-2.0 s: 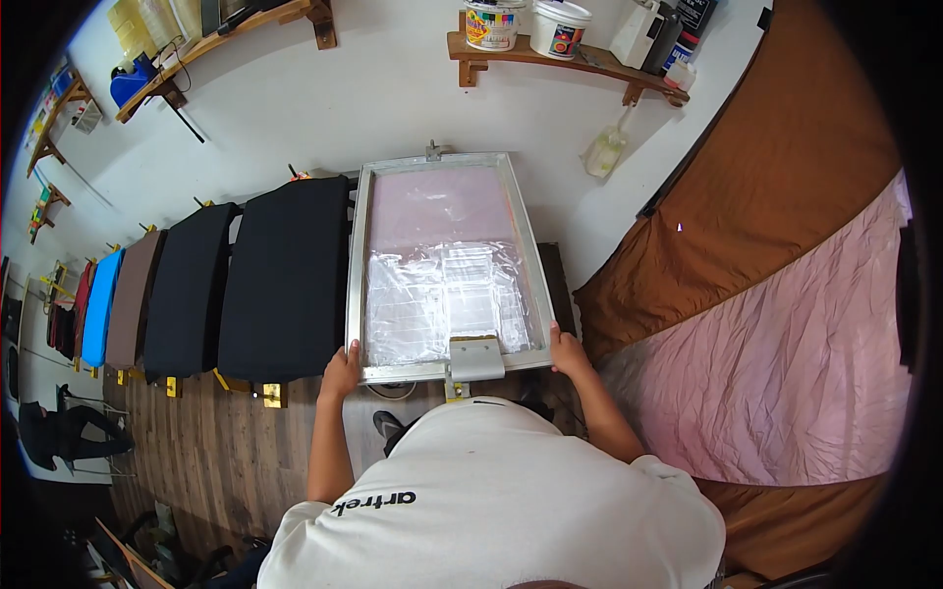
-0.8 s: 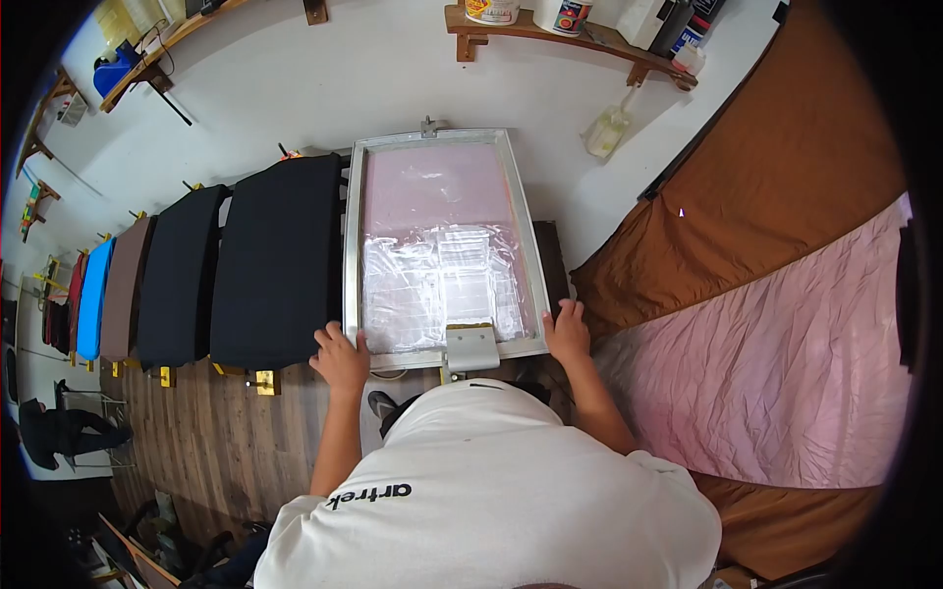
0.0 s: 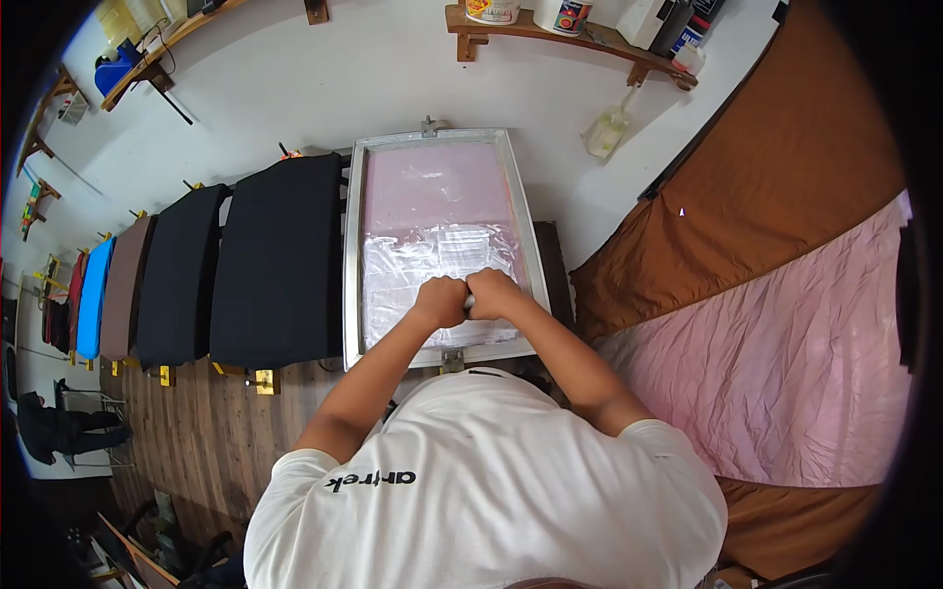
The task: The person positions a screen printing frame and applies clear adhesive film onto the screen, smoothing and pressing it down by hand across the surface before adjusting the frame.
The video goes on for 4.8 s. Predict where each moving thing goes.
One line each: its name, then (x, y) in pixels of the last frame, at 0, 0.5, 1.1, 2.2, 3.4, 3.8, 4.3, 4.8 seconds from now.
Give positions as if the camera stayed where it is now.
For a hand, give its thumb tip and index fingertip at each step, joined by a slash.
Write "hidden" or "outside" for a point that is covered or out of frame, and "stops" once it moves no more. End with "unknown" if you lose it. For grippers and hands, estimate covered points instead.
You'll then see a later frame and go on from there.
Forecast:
gray metal squeegee: (469, 303) (469, 288) (468, 298) (467, 288) (472, 330) (463, 270) (469, 315) (472, 335)
left hand: (460, 309)/(455, 304) (465, 298)/(457, 288) (461, 304)/(456, 298) (457, 290)/(455, 287) (462, 330)/(459, 325) (454, 275)/(451, 270) (456, 320)/(453, 314) (461, 337)/(461, 331)
right hand: (474, 311)/(477, 297) (478, 297)/(477, 287) (477, 303)/(475, 295) (479, 294)/(476, 286) (484, 333)/(481, 325) (475, 275)/(473, 267) (480, 321)/(479, 313) (483, 338)/(480, 327)

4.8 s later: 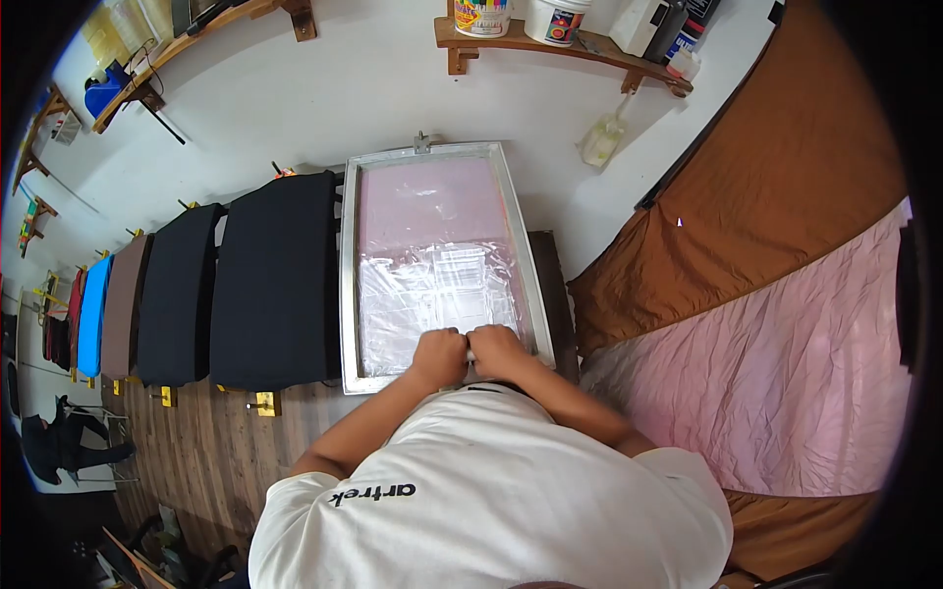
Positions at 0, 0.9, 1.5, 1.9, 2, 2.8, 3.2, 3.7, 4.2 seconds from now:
gray metal squeegee: (470, 356) (464, 323) (465, 326) (463, 319) (466, 339) (466, 348) (461, 296) (466, 340) (466, 339)
left hand: (458, 360)/(459, 354) (459, 333)/(449, 326) (459, 337)/(455, 325) (455, 327)/(451, 318) (458, 345)/(453, 336) (456, 356)/(452, 348) (451, 304)/(446, 297) (460, 352)/(452, 341) (456, 340)/(456, 338)
right hand: (481, 360)/(477, 349) (477, 331)/(474, 322) (476, 332)/(475, 324) (476, 325)/(473, 318) (479, 344)/(478, 337) (481, 355)/(479, 346) (472, 301)/(470, 292) (480, 347)/(477, 337) (478, 341)/(474, 334)

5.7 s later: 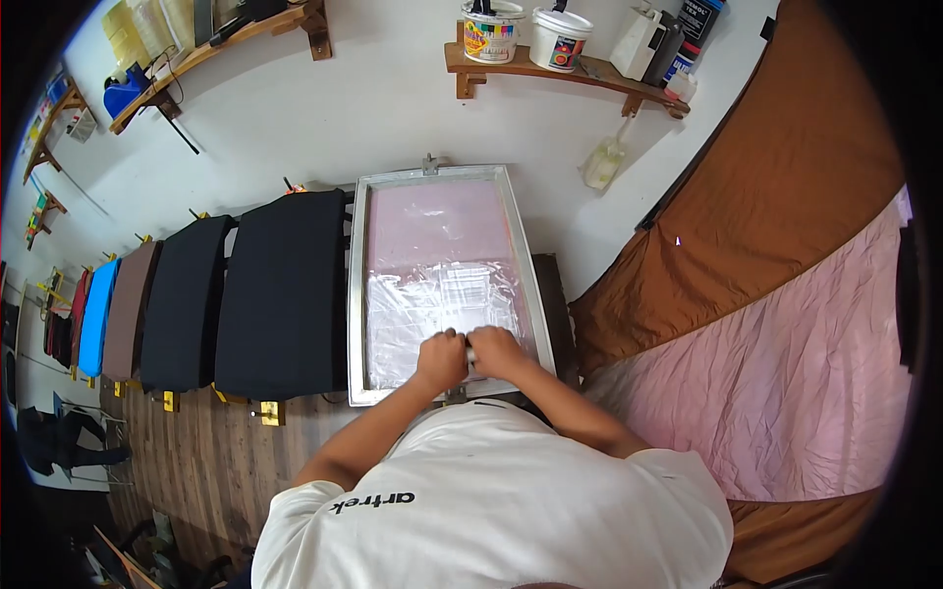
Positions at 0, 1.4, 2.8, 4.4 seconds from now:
gray metal squeegee: (470, 356) (469, 348) (472, 362) (475, 378)
left hand: (461, 356)/(458, 349) (458, 347)/(459, 343) (463, 366)/(459, 359) (436, 372)/(435, 339)
right hand: (478, 357)/(475, 348) (478, 349)/(474, 343) (484, 366)/(481, 359) (510, 373)/(502, 352)

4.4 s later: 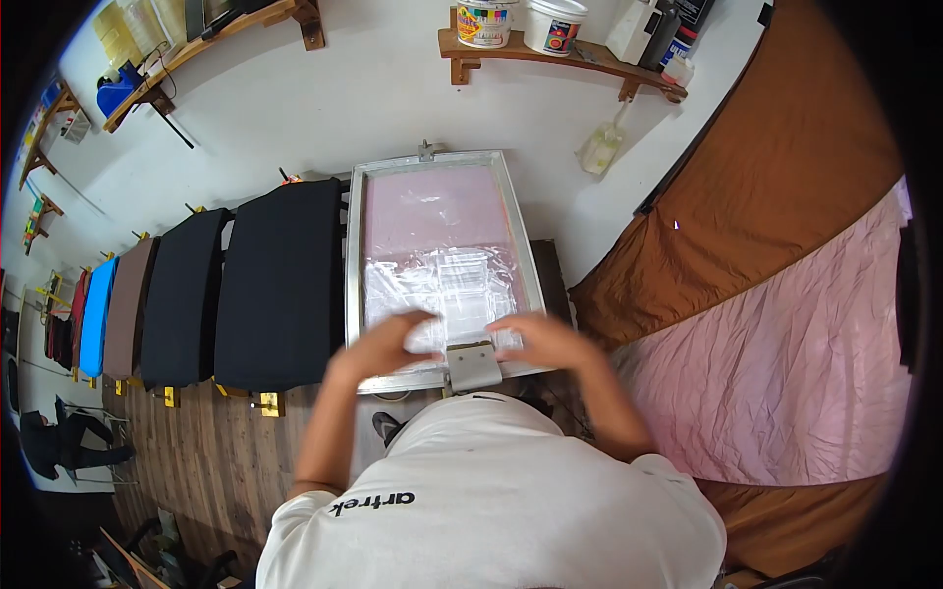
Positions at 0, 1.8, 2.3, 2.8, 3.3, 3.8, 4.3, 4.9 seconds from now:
gray metal squeegee: (473, 365) (473, 365) (473, 365) (473, 365) (472, 365) (470, 346) (470, 330) (470, 344)

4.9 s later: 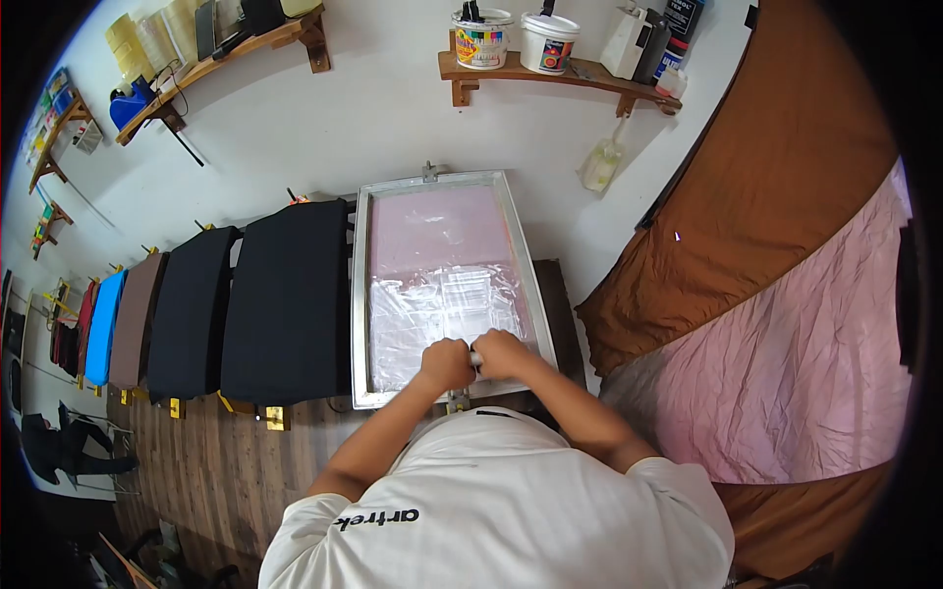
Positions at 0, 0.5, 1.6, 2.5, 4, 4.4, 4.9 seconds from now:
gray metal squeegee: (474, 359) (473, 370) (472, 325) (475, 343) (474, 359) (472, 342) (469, 313)
left hand: (467, 368)/(461, 360) (467, 376)/(461, 369) (459, 332)/(456, 328) (465, 348)/(460, 343) (464, 368)/(460, 361) (464, 346)/(462, 339) (461, 320)/(456, 314)
right hand: (488, 366)/(485, 359) (480, 370)/(480, 362) (482, 329)/(479, 323) (484, 347)/(482, 341) (488, 365)/(484, 359) (481, 343)/(480, 338) (477, 315)/(474, 309)

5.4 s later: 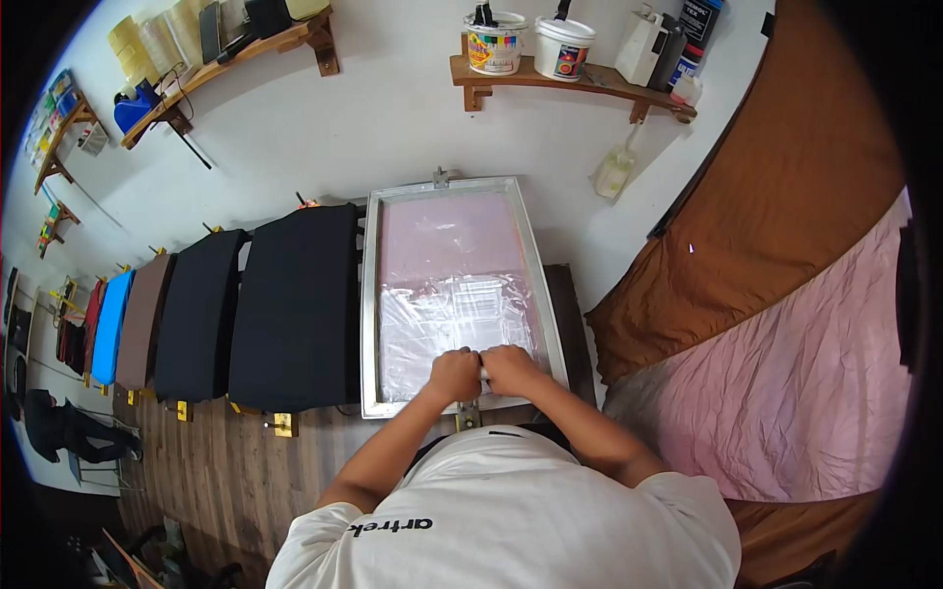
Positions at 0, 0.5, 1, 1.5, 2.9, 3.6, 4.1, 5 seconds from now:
gray metal squeegee: (483, 374) (485, 383) (482, 337) (482, 349) (481, 336) (477, 317) (484, 362) (479, 332)
left hand: (474, 377)/(471, 370) (476, 381)/(474, 372) (468, 344)/(466, 340) (477, 362)/(467, 353) (472, 346)/(468, 341) (463, 325)/(463, 318) (479, 376)/(468, 367) (467, 339)/(463, 332)
right hand: (496, 373)/(489, 366) (494, 383)/(490, 373) (493, 343)/(490, 338) (492, 358)/(491, 350) (491, 343)/(488, 335) (485, 322)/(483, 316) (496, 369)/(492, 362) (492, 337)/(489, 331)

